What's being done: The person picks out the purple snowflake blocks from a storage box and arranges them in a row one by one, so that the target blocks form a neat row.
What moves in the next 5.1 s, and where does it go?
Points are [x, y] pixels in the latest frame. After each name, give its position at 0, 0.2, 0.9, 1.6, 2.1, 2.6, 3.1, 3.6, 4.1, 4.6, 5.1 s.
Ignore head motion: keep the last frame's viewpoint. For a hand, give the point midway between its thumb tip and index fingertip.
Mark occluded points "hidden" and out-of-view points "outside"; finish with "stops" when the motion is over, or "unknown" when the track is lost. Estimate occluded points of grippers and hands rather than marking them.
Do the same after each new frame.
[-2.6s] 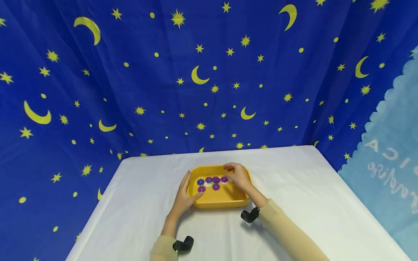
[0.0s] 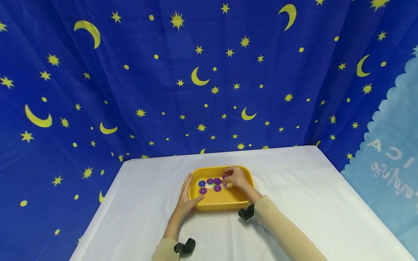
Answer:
purple snowflake block: [225, 176] [225, 175] [228, 172] [238, 170] [247, 169] [256, 171] [257, 178] [257, 179] [260, 181] stops
right hand: [222, 177] [222, 175] [226, 171] [236, 168] [246, 167] [255, 170] [255, 177] [255, 178] [260, 175] [262, 175] [259, 170]

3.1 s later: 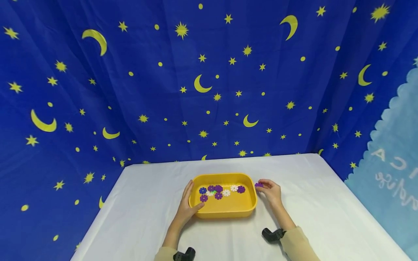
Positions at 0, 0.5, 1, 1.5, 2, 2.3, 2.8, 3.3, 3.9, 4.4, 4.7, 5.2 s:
right hand: [257, 185] [257, 186] [262, 182] [264, 182] [261, 177] [257, 173] [245, 171] [232, 174] [219, 177] [214, 180] [215, 181] [216, 185]

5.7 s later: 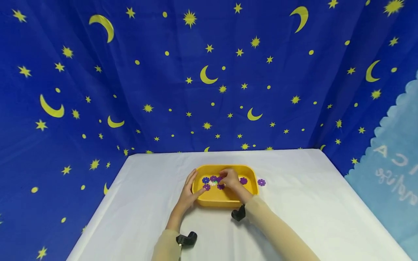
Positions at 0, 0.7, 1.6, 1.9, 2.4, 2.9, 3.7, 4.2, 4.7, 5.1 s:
purple snowflake block: [220, 179] [219, 179] [224, 171] [228, 169] [232, 171] [243, 169] [259, 170] [266, 177] [268, 180] [270, 181]
right hand: [217, 179] [216, 180] [221, 171] [226, 169] [230, 171] [241, 170] [258, 171] [265, 177] [268, 180] [269, 181]

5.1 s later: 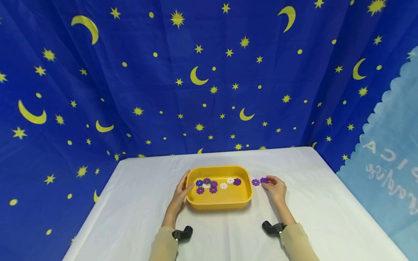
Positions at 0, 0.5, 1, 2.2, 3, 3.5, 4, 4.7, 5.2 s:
purple snowflake block: [238, 181] [238, 181] [238, 181] [238, 181] [238, 181] [234, 182] [234, 178] [239, 169] [251, 167]
right hand: [263, 181] [264, 180] [265, 179] [240, 167] [232, 173] [231, 179] [231, 174] [239, 167] [254, 163]

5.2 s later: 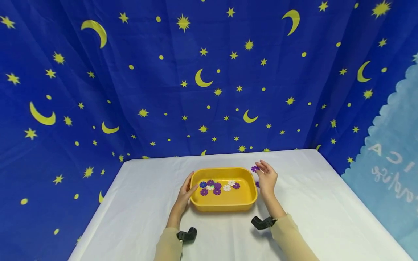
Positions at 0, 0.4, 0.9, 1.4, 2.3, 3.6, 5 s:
purple snowflake block: [255, 169] [263, 170] [273, 174] [277, 181] stops
right hand: [258, 165] [266, 167] [276, 172] [280, 179] [281, 177] [251, 167] [235, 178]

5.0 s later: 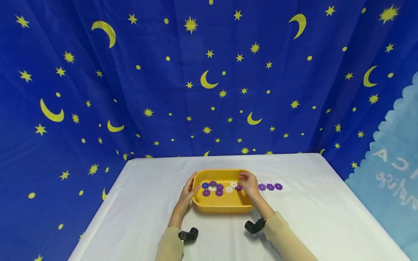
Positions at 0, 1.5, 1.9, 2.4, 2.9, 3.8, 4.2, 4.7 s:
purple snowflake block: [238, 188] [236, 187] [235, 186] [234, 182] [235, 179] [235, 175] [237, 171] [242, 170]
right hand: [238, 179] [235, 187] [233, 186] [232, 183] [231, 179] [232, 174] [235, 171] [240, 169]

